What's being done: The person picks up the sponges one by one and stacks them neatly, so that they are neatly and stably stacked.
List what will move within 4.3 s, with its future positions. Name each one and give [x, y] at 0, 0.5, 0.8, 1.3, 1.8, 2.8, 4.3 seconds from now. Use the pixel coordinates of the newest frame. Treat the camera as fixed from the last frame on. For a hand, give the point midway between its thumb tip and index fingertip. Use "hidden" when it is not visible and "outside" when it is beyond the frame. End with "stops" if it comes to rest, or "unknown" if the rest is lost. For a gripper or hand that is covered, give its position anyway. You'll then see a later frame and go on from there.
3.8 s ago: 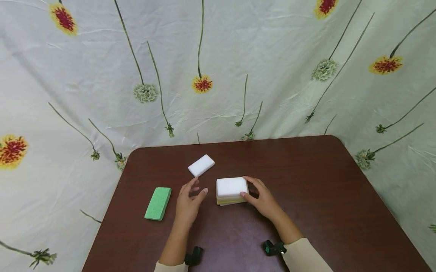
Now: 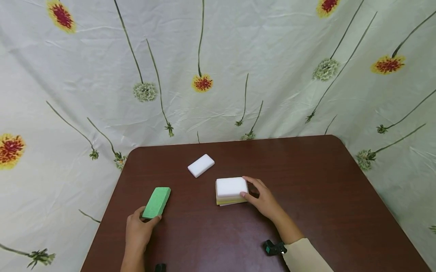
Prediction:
green sponge: [157, 203] [159, 201] [161, 201] [166, 197] [176, 191] [206, 187] [232, 184]
left hand: [144, 211] [143, 207] [144, 206] [149, 201] [158, 196] [184, 190] [211, 184]

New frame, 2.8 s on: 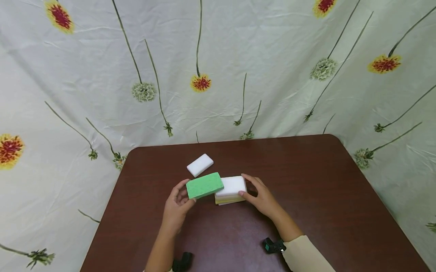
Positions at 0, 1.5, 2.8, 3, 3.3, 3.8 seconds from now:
green sponge: [205, 186] [231, 183] stops
left hand: [183, 190] [210, 184] [210, 185] [210, 184] [209, 181] [198, 175]

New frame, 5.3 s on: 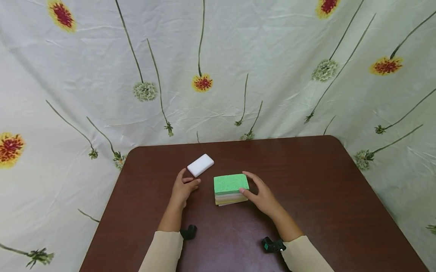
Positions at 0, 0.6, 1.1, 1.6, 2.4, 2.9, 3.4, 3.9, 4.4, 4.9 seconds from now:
white sponge: [200, 165] [200, 165] [200, 165] [201, 166] [201, 168] [200, 169] [200, 168] [203, 167] [211, 169] [221, 177]
left hand: [184, 173] [181, 171] [182, 170] [183, 170] [183, 172] [182, 173] [181, 173] [183, 173] [190, 175] [199, 179]

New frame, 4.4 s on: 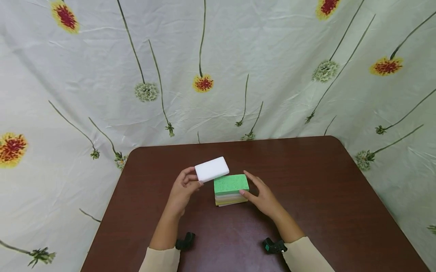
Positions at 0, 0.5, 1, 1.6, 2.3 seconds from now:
white sponge: [212, 169] [222, 176] [230, 180] stops
left hand: [191, 175] [200, 179] [207, 182] stops

